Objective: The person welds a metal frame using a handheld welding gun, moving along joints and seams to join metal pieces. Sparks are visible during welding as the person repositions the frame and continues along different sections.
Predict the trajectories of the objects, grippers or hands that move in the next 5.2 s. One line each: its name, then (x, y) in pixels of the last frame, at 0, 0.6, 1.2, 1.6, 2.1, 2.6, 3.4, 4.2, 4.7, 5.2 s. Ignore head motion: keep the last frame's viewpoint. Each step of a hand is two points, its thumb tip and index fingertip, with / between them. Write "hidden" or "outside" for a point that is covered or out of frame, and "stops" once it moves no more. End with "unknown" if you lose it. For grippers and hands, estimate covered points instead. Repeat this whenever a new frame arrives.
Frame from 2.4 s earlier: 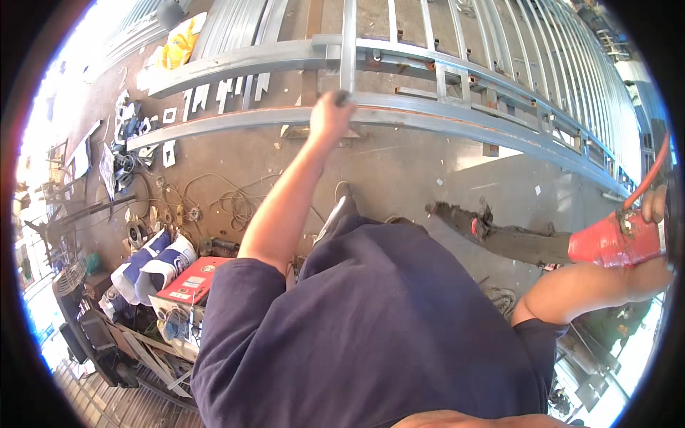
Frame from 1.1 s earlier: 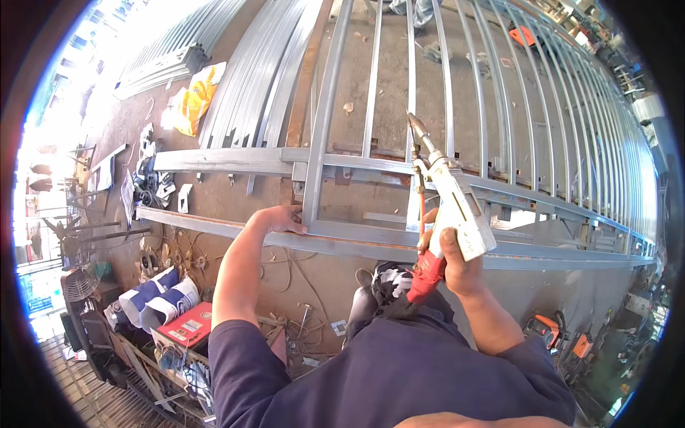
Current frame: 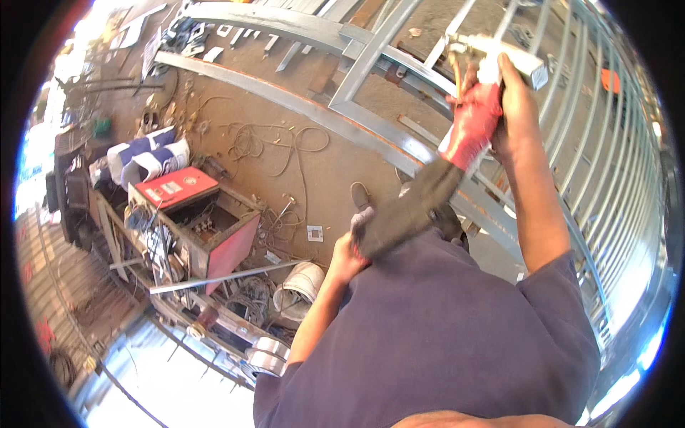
silver welding gun with red-taped handle and cable: (495, 66) (430, 96) (421, 96) (420, 95) (418, 95) (420, 93) (420, 91) (425, 91) (462, 85) (419, 145)
left hand: (378, 254)/(368, 237) (404, 290)/(390, 287) (396, 299)/(384, 290) (394, 297)/(383, 291) (386, 312)/(367, 299) (392, 291)/(378, 281) (398, 291)/(386, 278) (402, 291)/(389, 280) (367, 263)/(361, 254) (312, 268)/(306, 254)
right hand: (502, 55)/(480, 59) (434, 87)/(414, 96) (425, 86)/(401, 95) (424, 86)/(405, 95) (423, 81)/(404, 93) (425, 79)/(406, 92) (425, 79)/(407, 92) (431, 79)/(410, 92) (475, 83)/(447, 86) (390, 148)/(394, 126)

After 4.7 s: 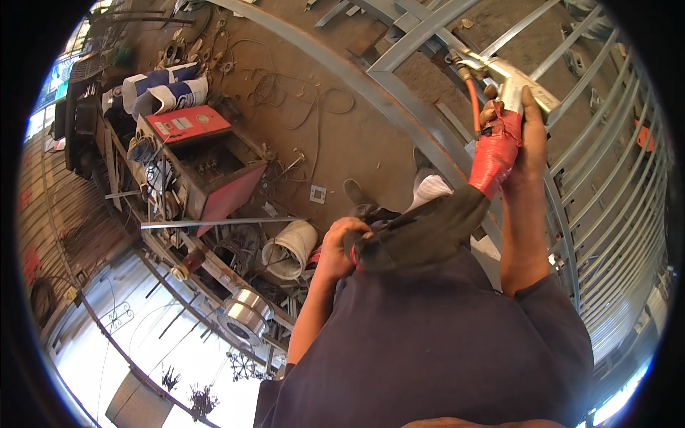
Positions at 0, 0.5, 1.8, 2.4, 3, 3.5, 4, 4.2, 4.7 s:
silver welding gun with red-taped handle and cable: (513, 88) (466, 140) (359, 137) (334, 115) (335, 113) (334, 112) (332, 113) (330, 113) (326, 110)
left hand: (370, 241)/(366, 231) (311, 232)/(307, 216) (260, 152)/(273, 155) (239, 126)/(254, 132) (239, 125)/(258, 130) (238, 124)/(258, 130) (236, 123)/(259, 129) (234, 123)/(255, 130) (232, 122)/(249, 126)
right hand: (526, 89)/(496, 83) (434, 135)/(440, 111) (338, 118)/(349, 121) (318, 91)/(325, 99) (320, 89)/(322, 96) (320, 87)/(320, 93) (318, 88)/(319, 94) (315, 89)/(316, 94) (310, 87)/(312, 94)

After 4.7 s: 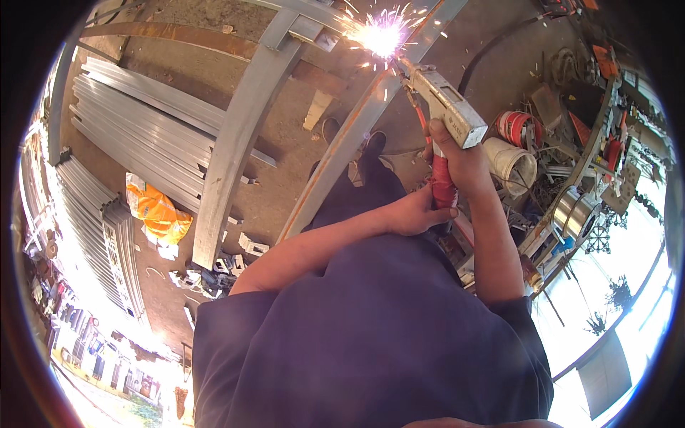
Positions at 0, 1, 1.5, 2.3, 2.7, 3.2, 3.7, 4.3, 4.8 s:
silver welding gun with red-taped handle and cable: (444, 107) (440, 111) (440, 115) (440, 120) (441, 123) (441, 127) (449, 126) (449, 107) (451, 105)
left hand: (455, 214)/(451, 197) (454, 215)/(452, 204) (452, 218)/(450, 204) (451, 224)/(450, 212) (452, 226)/(450, 215) (452, 228)/(450, 221) (455, 228)/(453, 223) (459, 211)/(455, 205) (460, 209)/(455, 201)
right hand: (432, 121)/(428, 123) (424, 126)/(425, 123) (423, 131)/(424, 129) (424, 137)/(424, 133) (425, 141)/(426, 133) (424, 145)/(425, 138) (434, 149)/(434, 133) (433, 122)/(430, 116) (436, 118)/(432, 115)

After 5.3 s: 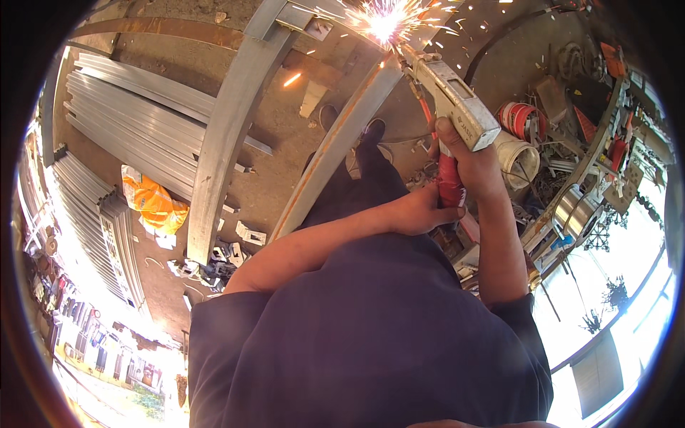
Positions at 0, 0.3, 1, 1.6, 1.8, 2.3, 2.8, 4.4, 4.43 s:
silver welding gun with red-taped handle and cable: (455, 103) (455, 105) (453, 109) (451, 111) (458, 113) (456, 103) (454, 102) (493, 124) (497, 125)
right hand: (439, 118)/(432, 117) (437, 121)/(433, 118) (437, 131)/(434, 119) (435, 134)/(434, 120) (441, 136)/(439, 120) (437, 120)/(435, 114) (435, 120)/(433, 115) (457, 155)/(466, 131) (458, 155)/(467, 131)

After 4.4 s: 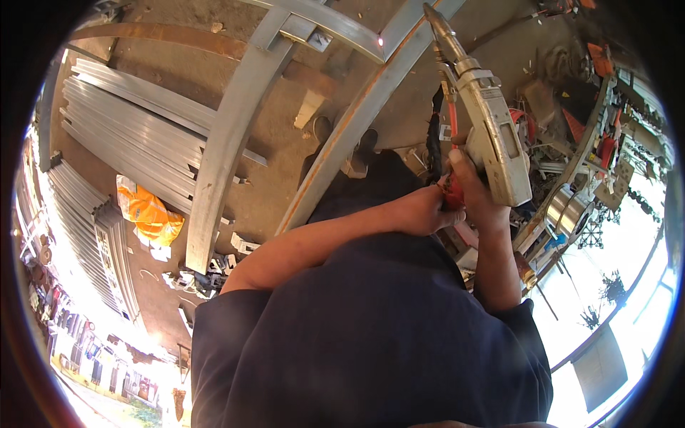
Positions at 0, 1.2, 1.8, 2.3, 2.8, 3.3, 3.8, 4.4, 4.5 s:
silver welding gun with red-taped handle and cable: (487, 128) (441, 143) (436, 142) (437, 143) (436, 143) (440, 146) (465, 126) (455, 35) (436, 25)
left hand: (458, 220)/(461, 208) (442, 153)/(436, 143) (432, 151)/(429, 144) (431, 151)/(430, 143) (432, 152)/(428, 144) (439, 156)/(430, 144) (473, 145)/(449, 112) (277, 60)/(240, 49) (278, 60)/(248, 47)
right hand: (452, 157)/(460, 135) (440, 169)/(448, 120) (433, 167)/(444, 119) (430, 168)/(443, 119) (433, 165)/(443, 119) (438, 168)/(444, 122) (460, 159)/(472, 105) (461, 65)/(450, 42) (440, 53)/(430, 30)

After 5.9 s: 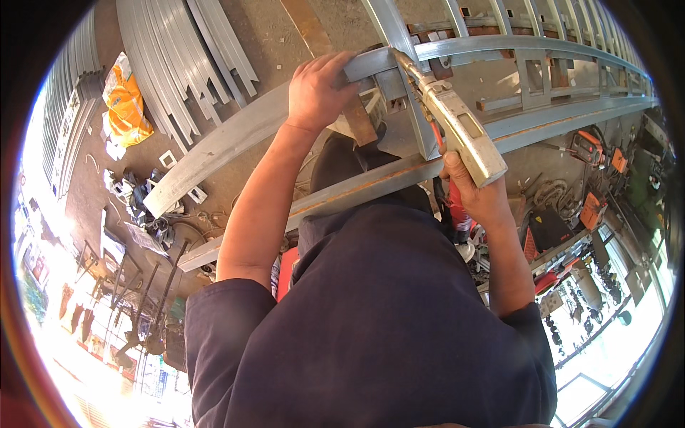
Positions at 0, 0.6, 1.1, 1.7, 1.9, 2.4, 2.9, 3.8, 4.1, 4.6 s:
silver welding gun with red-taped handle and cable: (458, 128) (455, 129) (454, 131) (456, 137) (456, 140) (457, 144) (458, 149) (530, 34) outside outside
left hand: (355, 84)/(351, 54) (355, 83)/(351, 56) (353, 83)/(352, 56) (352, 82)/(351, 54) (354, 83)/(353, 54) (353, 82)/(352, 55) (354, 82)/(351, 53) (360, 79)/(343, 58) (364, 81)/(348, 60) (371, 87)/(356, 65)
right hand: (447, 153)/(446, 142) (440, 150)/(449, 123) (439, 155)/(450, 122) (442, 161)/(451, 129) (441, 163)/(452, 131) (440, 169)/(453, 137) (441, 173)/(454, 142) (533, 63)/(534, 61) outside/(447, 5) (363, 6)/(400, 9)

